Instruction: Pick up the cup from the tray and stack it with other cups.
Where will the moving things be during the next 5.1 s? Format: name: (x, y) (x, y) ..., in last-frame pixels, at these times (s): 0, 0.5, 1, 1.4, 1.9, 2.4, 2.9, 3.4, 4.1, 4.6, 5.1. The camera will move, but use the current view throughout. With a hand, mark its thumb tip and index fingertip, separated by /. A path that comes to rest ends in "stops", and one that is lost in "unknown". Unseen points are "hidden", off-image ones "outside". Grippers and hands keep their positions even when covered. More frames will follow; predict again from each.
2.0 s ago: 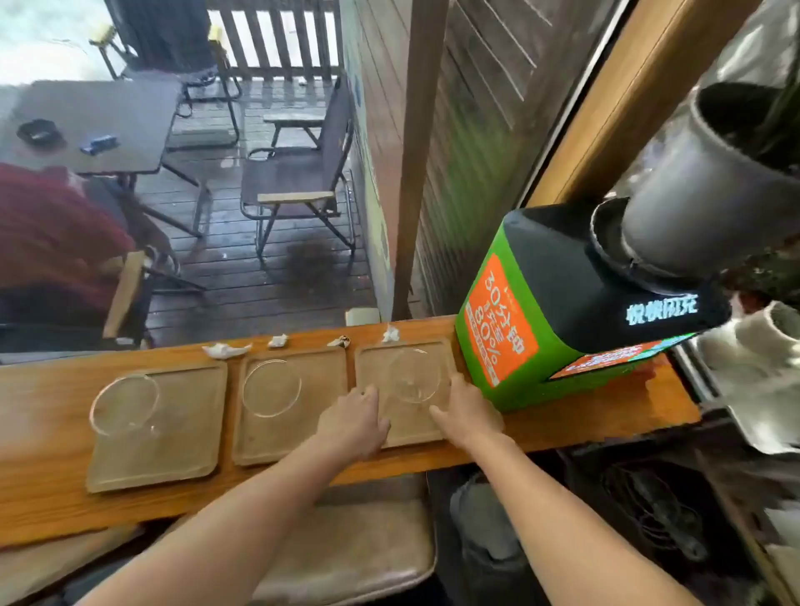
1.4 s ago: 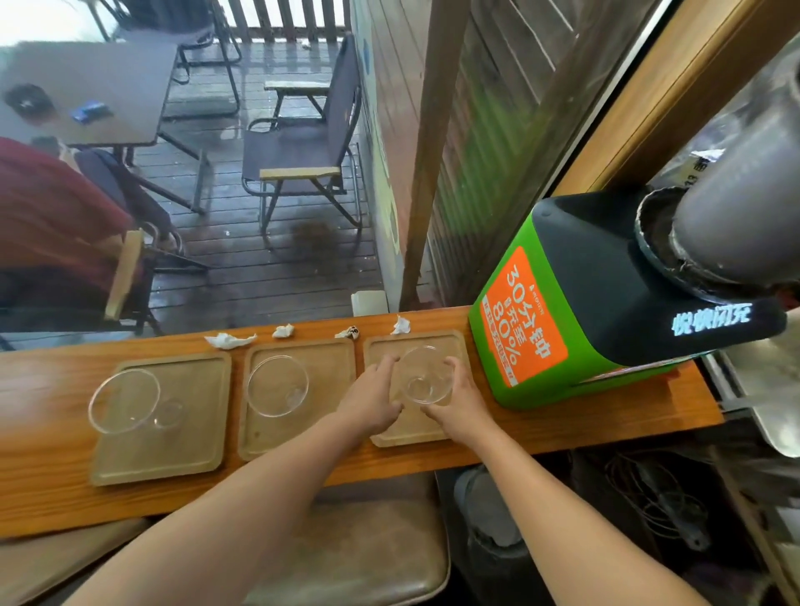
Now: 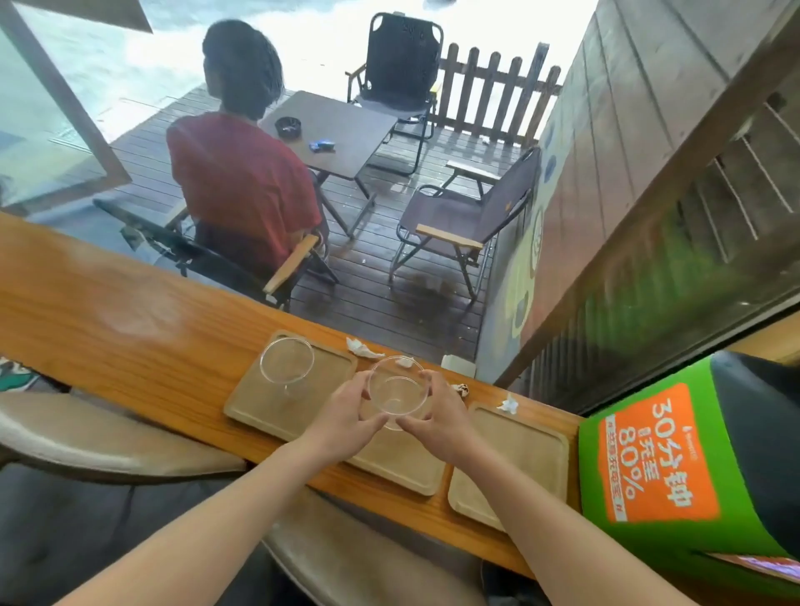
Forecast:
clear plastic cup: (398, 389) (402, 405) stops
clear plastic cup: (289, 365) (289, 365) (289, 365) (289, 365) (289, 365) (289, 365) (289, 365) (289, 363) (308, 332) (383, 307) (431, 354)
left hand: (391, 411)/(385, 376) (394, 423)/(382, 382) (400, 429)/(392, 385) (397, 432)/(390, 390) (373, 425)/(367, 391) (327, 413)/(321, 406) (254, 401)/(246, 398) (264, 392)/(272, 350) (298, 355)/(304, 312) (373, 331)/(380, 287) (419, 378)/(422, 335)
right hand: (390, 415)/(415, 369) (397, 429)/(420, 383) (396, 433)/(418, 387) (394, 434)/(427, 392) (433, 408)/(448, 374) (336, 386)/(341, 378) (297, 395)/(324, 364) (289, 402)/(327, 356) (295, 354)/(326, 330) (370, 330)/(399, 308) (421, 377)/(451, 351)

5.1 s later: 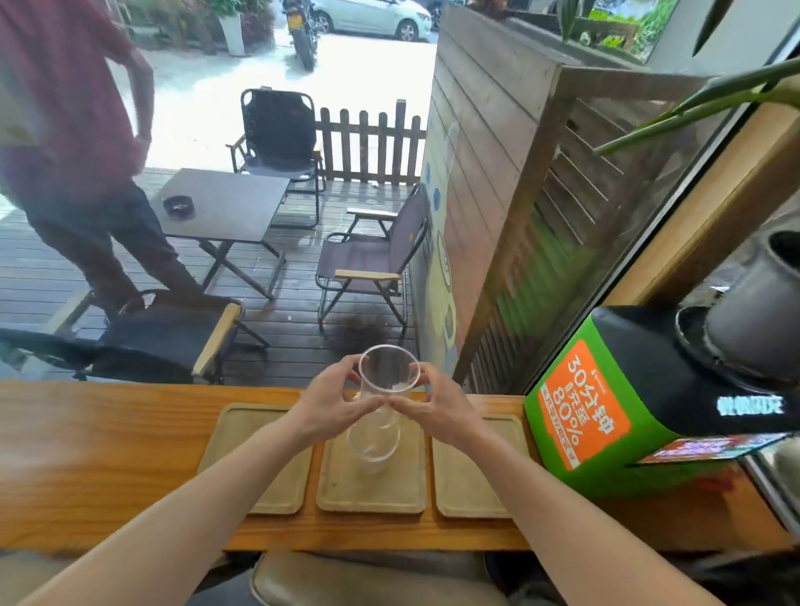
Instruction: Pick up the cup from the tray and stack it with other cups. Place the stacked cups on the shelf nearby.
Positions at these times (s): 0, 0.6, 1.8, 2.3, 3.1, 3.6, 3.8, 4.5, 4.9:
clear plastic cup: (389, 374) (381, 406) (371, 433) (372, 433) (371, 437) (372, 433) (389, 421) (699, 595) outside
left hand: (385, 397)/(376, 360) (380, 430)/(369, 392) (375, 457)/(362, 413) (376, 457)/(362, 413) (357, 473)/(345, 428) (369, 463)/(365, 419) (377, 456)/(381, 414) outside/(670, 565) outside
right hand: (386, 396)/(404, 367) (381, 432)/(393, 399) (371, 457)/(384, 419) (371, 458)/(387, 416) (374, 474)/(388, 422) (356, 460)/(374, 421) (371, 455)/(391, 418) outside outside

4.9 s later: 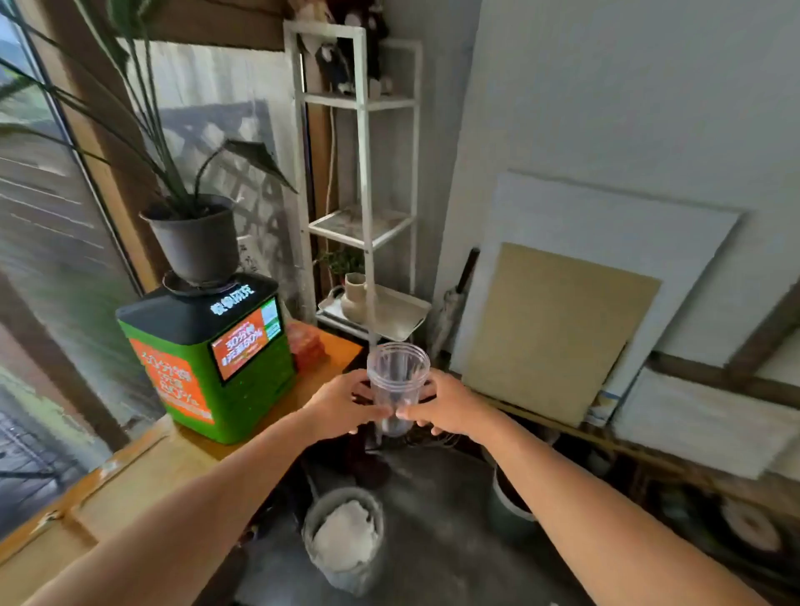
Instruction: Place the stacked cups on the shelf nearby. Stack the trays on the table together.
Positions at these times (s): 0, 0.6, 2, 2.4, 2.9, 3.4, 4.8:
clear plastic cup: (398, 382) (459, 316) (406, 294) (401, 301) (403, 293) hidden hidden
clear plastic cup: (398, 407) (457, 334) hidden hidden hidden hidden hidden
left hand: (390, 414)/(385, 388) (455, 333)/(448, 317) (410, 305)/(392, 299) (404, 313)/(389, 308) (408, 306)/(395, 308) (357, 350)/(348, 355) (134, 518)/(112, 533)
right hand: (396, 414)/(404, 386) (457, 335)/(465, 317) (407, 301)/(410, 299) (407, 309)/(404, 302) (415, 306)/(417, 310) (364, 332)/(367, 334) (181, 477)/(186, 445)

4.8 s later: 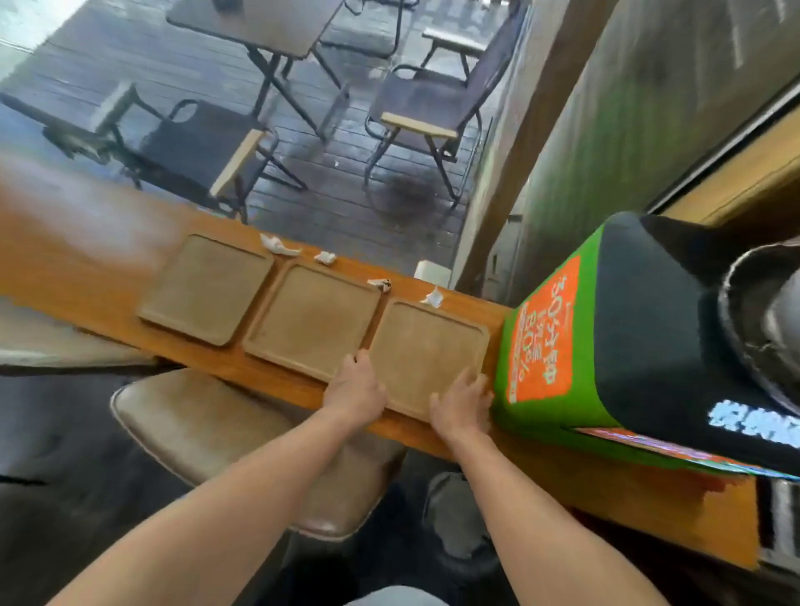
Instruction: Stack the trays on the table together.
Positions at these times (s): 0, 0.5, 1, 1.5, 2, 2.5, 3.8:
square wooden tray: (422, 360) (423, 365) (385, 365) (318, 324) (322, 328) (323, 328) (353, 334)
left hand: (380, 380)/(368, 363) (392, 366)/(363, 353) (340, 342)/(328, 338) (266, 308)/(260, 302) (265, 314)/(262, 308) (260, 312)/(258, 301) (145, 287)/(145, 277)
right hand: (434, 391)/(472, 367) (444, 373)/(475, 388) (422, 378)/(442, 394) (347, 329)/(367, 340) (340, 337)/(358, 340) (336, 337)/(364, 337) (210, 295)/(255, 291)

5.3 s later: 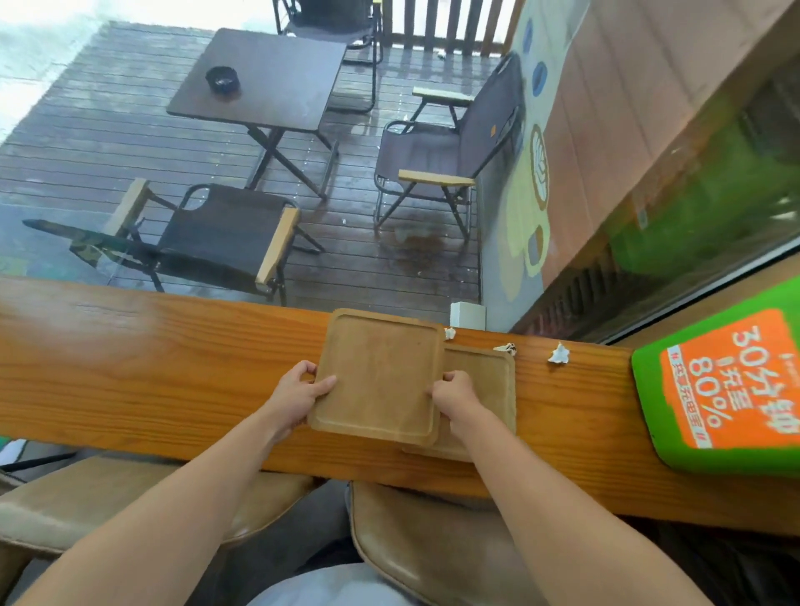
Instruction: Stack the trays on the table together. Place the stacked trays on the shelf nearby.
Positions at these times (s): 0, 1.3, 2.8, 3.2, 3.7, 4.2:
square wooden tray: (379, 376) (462, 396) (468, 416) (501, 424) (621, 411) outside
left hand: (336, 377)/(324, 381) (409, 411)/(404, 397) (436, 392)/(415, 416) (471, 400)/(443, 417) (595, 369)/(554, 380) outside
right hand: (434, 388)/(441, 378) (503, 405)/(513, 400) (503, 410)/(521, 427) (544, 426)/(544, 434) (721, 440)/(693, 434) outside

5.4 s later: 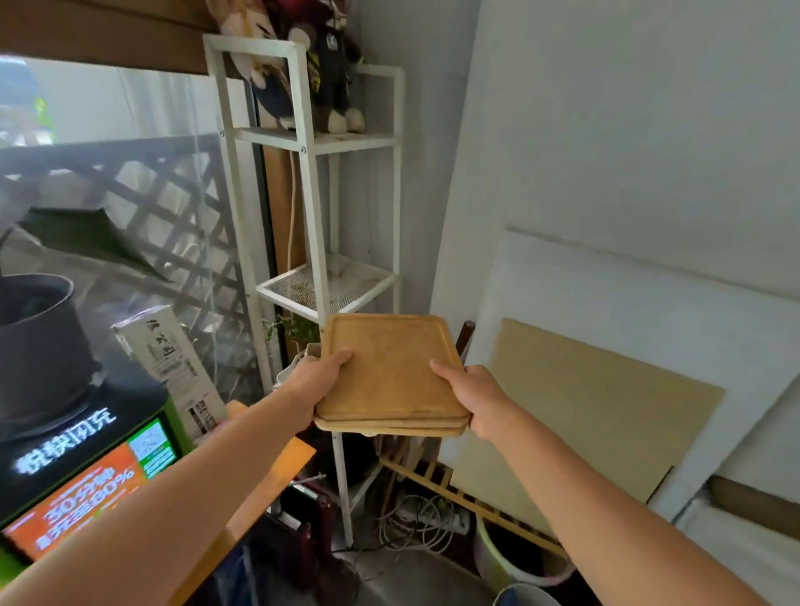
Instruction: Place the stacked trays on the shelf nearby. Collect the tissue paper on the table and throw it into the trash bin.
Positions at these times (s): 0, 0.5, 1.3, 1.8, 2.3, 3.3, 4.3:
square wooden tray: (390, 367) (392, 303) (339, 286) (328, 284) (327, 285) (319, 280) (319, 280)
left hand: (353, 345)/(343, 362) (364, 284)/(353, 299) (321, 271)/(316, 293) (311, 276)/(310, 294) (311, 278)/(309, 295) (348, 289)/(333, 295) outside
right hand: (429, 356)/(439, 372) (415, 285)/(423, 300) (356, 261)/(361, 269) (349, 260)/(350, 269) (347, 262)/(348, 268) (374, 271)/(374, 266) outside

